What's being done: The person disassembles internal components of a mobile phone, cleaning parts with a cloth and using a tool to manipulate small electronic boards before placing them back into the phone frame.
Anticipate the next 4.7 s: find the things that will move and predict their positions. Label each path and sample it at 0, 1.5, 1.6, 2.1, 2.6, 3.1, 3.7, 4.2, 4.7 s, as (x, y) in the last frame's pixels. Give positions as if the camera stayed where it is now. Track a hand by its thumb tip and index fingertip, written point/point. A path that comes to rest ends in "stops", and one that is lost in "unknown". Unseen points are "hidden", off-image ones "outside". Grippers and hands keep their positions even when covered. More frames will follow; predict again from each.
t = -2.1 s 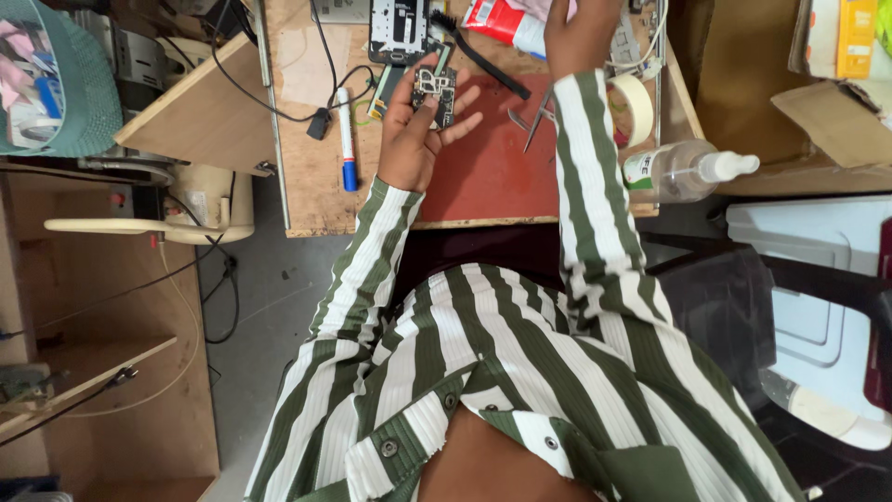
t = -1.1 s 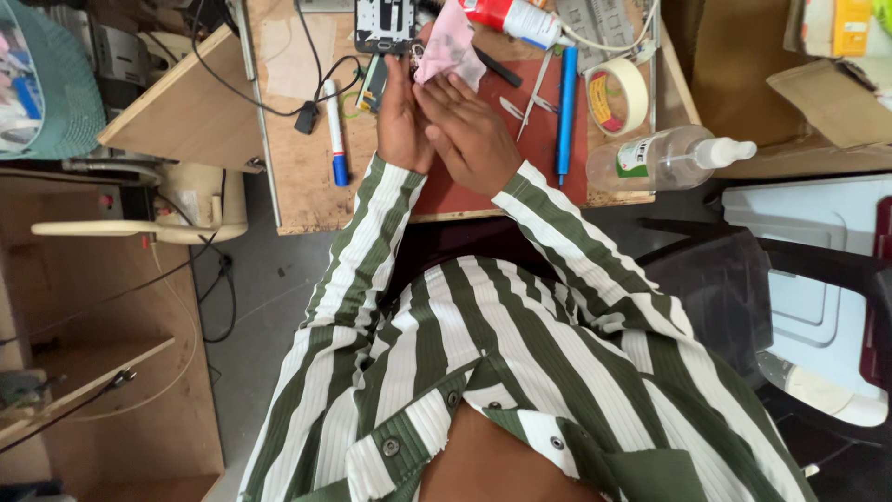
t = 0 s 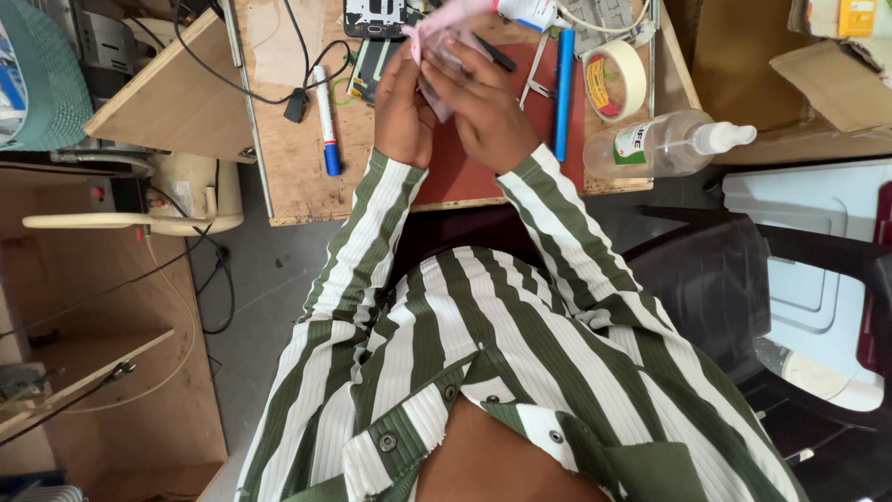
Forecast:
phone display panel: (371, 70) (371, 70) (371, 70) (395, 64) (404, 80) (514, 89) (552, 79) (504, 110) (485, 110)
black and white phone frame: (379, 14) (379, 14) (379, 14) (379, 14) (379, 14) (399, 37) (419, 32) (443, 70) (422, 82)
left hand: (409, 56)/(423, 36) (469, 121)/(463, 95) (465, 115)/(458, 91) (419, 98)/(394, 73) (419, 126)/(363, 75) (420, 48)/(391, 21) (416, 70)/(373, 25) (421, 115)/(408, 96) (408, 120)/(393, 98)
right hand: (464, 101)/(432, 62) (538, 4)/outside (516, 35)/(521, 15) (524, 16)/(516, 10) (466, 98)/(465, 84) (513, 97)/(512, 77) (538, 88)/(532, 67) (493, 121)/(498, 95) (489, 112)/(495, 94)

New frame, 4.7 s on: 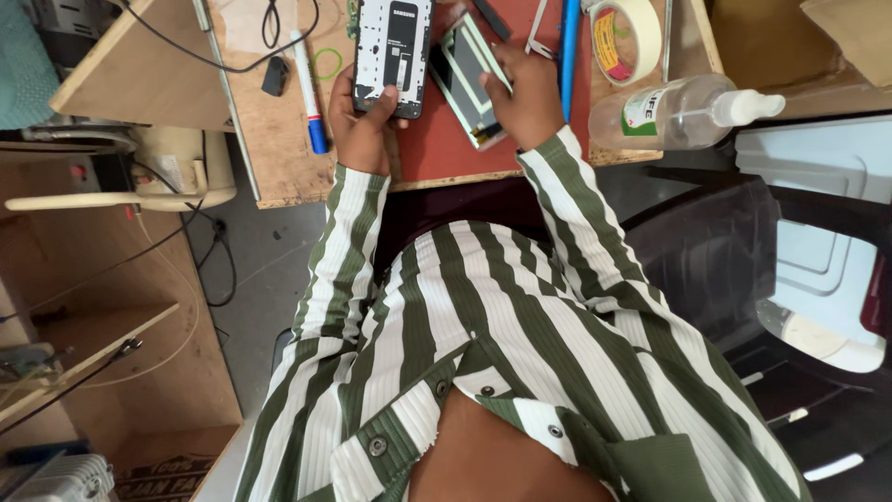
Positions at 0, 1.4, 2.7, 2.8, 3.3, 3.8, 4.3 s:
phone display panel: (471, 79) (477, 41) stops
black and white phone frame: (392, 52) (417, 60) (423, 89) (417, 83) (425, 87) (438, 105) (441, 106)
blue cylindrical tool: (569, 59) (565, 21) (479, 127) (485, 108) (555, 101) (557, 73) (551, 83)
left hand: (393, 87)/(376, 62) (412, 135)/(364, 78) (374, 124)/(364, 82) (375, 125)/(363, 83) (403, 153)/(365, 103) (464, 171)/(406, 135) (459, 144)/(405, 100)
right hand: (482, 75)/(489, 53) (559, 45)/(577, 8) (497, 155)/(511, 136) (506, 150)/(520, 128) (547, 142)/(562, 119) (551, 124)/(586, 76) (544, 122)/(579, 72)

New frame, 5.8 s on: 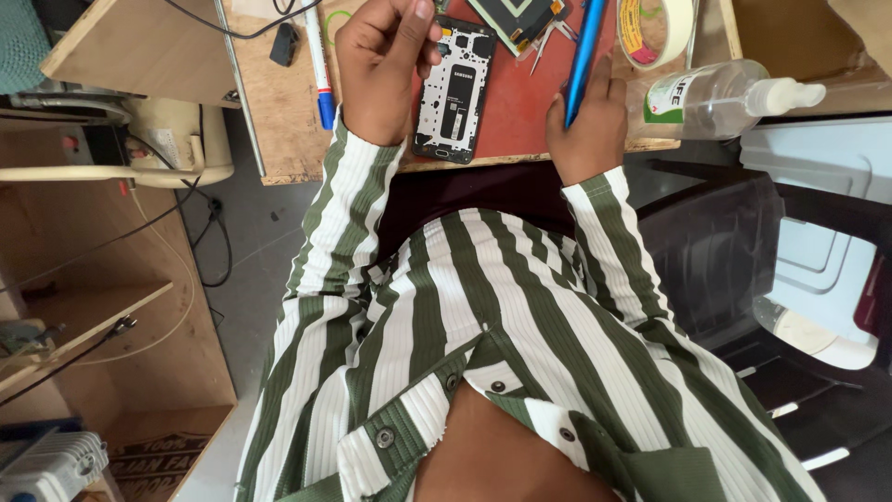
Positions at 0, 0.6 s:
left hand: (422, 6)/(433, 23) (442, 17)/(451, 34)
right hand: (560, 101)/(609, 51) (564, 91)/(587, 56)

